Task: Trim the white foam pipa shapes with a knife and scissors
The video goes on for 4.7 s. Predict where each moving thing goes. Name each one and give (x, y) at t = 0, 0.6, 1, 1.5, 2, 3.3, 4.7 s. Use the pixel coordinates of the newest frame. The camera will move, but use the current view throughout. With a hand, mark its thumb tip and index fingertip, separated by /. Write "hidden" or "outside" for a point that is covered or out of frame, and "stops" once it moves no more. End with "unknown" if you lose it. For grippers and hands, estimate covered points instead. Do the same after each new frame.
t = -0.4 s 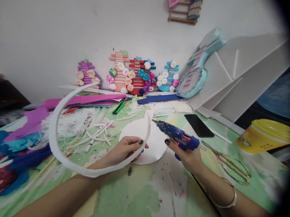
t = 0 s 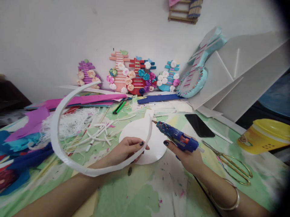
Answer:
blue hot glue gun: (177, 136) (174, 139) (171, 143) (172, 139) (175, 137) (169, 142) (166, 149)
left hand: (146, 146)/(149, 149) (144, 144)/(147, 148) (142, 141)/(145, 146) (142, 141)/(145, 146) (143, 142)/(145, 145) (141, 146)/(143, 145) (138, 140)/(139, 139)
right hand: (166, 142)/(169, 143) (163, 146)/(167, 146) (162, 150)/(168, 152) (163, 147)/(165, 148) (167, 144)/(168, 149) (196, 145)/(170, 151) (183, 154)/(165, 158)

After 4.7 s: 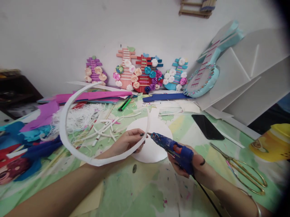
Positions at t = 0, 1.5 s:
blue hot glue gun: (174, 149) (169, 156)
right hand: (194, 157)/(172, 159) (190, 167)/(171, 166)

